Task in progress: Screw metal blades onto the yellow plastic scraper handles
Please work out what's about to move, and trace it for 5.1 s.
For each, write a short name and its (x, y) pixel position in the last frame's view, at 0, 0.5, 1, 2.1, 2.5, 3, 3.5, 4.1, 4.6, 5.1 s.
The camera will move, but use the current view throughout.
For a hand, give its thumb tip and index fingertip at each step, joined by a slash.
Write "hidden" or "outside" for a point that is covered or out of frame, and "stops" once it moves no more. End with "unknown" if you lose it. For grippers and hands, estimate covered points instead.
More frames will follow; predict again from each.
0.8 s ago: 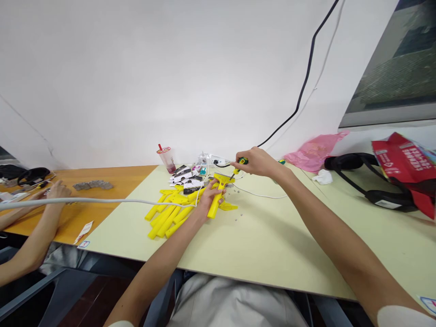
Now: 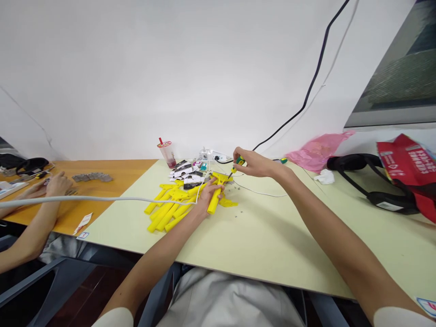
right hand: (234, 166)/(235, 162) (231, 166)/(231, 163) (229, 166)/(232, 165) (227, 164)/(228, 160) (228, 165)/(224, 159) stops

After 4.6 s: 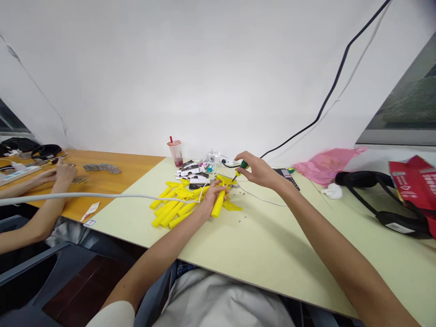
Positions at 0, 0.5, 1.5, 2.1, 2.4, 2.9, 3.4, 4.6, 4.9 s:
right hand: (238, 169)/(233, 163) (239, 171)/(232, 162) (240, 173)/(235, 168) (237, 170)/(236, 168) (238, 170)/(235, 167) (242, 174)/(234, 167) (242, 173)/(234, 167) (239, 174)/(235, 172) (237, 175)/(238, 172)

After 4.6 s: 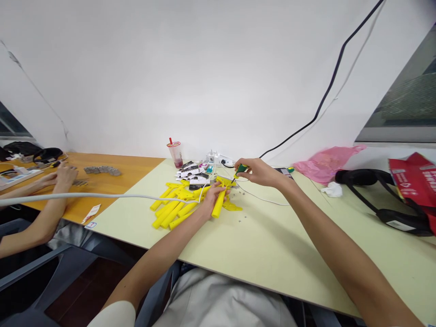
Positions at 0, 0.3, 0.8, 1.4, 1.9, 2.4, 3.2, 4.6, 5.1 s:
yellow and green screwdriver: (238, 171) (241, 171) (246, 171) (248, 171) (248, 172) (247, 172) (258, 149) (249, 160) (247, 167)
yellow plastic scraper handle: (220, 198) (221, 199) (221, 199) (223, 201) (224, 202) (223, 200) (216, 191) (203, 166) (212, 158)
black and white cardboard sleeve: hidden hidden hidden hidden hidden hidden hidden (228, 168) (225, 179)
left hand: (227, 188)/(221, 182) (227, 189)/(221, 182) (229, 188)/(224, 182) (233, 190)/(227, 184) (234, 191)/(226, 184) (231, 188)/(226, 182) (220, 181)/(220, 171) (200, 159)/(200, 162) (212, 153)/(212, 154)
right hand: (238, 174)/(235, 172) (236, 175)/(238, 172) (236, 176)/(249, 173) (236, 173)/(254, 171) (236, 166)/(253, 172) (237, 164)/(248, 173) (256, 146)/(256, 151) (231, 163)/(246, 168) (226, 172)/(245, 178)

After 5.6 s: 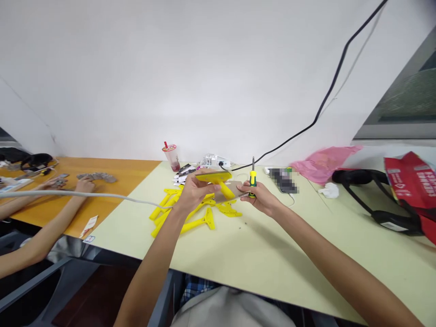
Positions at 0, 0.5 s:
yellow and green screwdriver: (253, 177) (272, 170)
yellow plastic scraper handle: (221, 183) (237, 185)
black and white cardboard sleeve: (230, 191) (236, 179)
left hand: (222, 188)/(219, 178) (235, 190)/(231, 183)
right hand: (236, 187)/(247, 187) (249, 179)/(261, 181)

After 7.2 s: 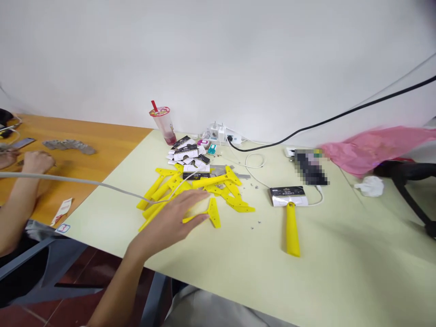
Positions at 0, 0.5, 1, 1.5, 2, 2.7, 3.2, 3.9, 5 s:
yellow and green screwdriver: hidden (281, 215) (231, 168) (251, 150) (281, 139) (226, 198) (236, 182) (314, 134) (249, 158)
yellow plastic scraper handle: (215, 181) (215, 181) (215, 181) (223, 176) (232, 181) (208, 181) (206, 186) (222, 198) (225, 202)
flat yellow clamp plate: (236, 202) (236, 202) (236, 202) (236, 202) (236, 202) hidden hidden (255, 151) (228, 173)

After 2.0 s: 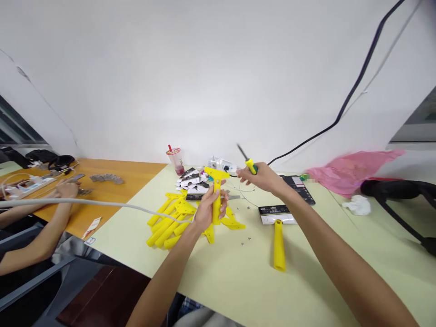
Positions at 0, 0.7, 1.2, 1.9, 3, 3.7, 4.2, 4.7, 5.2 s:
yellow and green screwdriver: (250, 164) (220, 215) (226, 199) (259, 159) (231, 179) (230, 193) (232, 183) (238, 168) (235, 172)
yellow plastic scraper handle: (217, 194) (204, 198) (203, 203) (213, 210) (215, 214) (203, 207) (206, 209) (213, 220) (216, 222)
flat yellow clamp plate: (232, 223) hidden hidden (229, 172) (218, 191) (203, 183) (209, 185) (224, 196) (228, 200)
metal scraper blade: (218, 194) (218, 194) (218, 194) (218, 194) (218, 194) (218, 194) (224, 190) (218, 181) (217, 187)
left hand: (221, 190)/(225, 182) (201, 183)/(202, 186) (199, 183)/(201, 185) (218, 196)/(215, 191) (224, 196)/(222, 195) (202, 185)/(202, 186) (208, 188)/(207, 190) (223, 200)/(226, 196) (228, 204)/(232, 201)
right hand: (233, 171)/(241, 178) (228, 233)/(229, 220) (230, 209)/(231, 207) (233, 172)/(256, 170) (223, 191)/(233, 192) (231, 200)/(233, 199) (232, 193)/(234, 192) (220, 185)/(241, 180) (219, 188)/(238, 184)

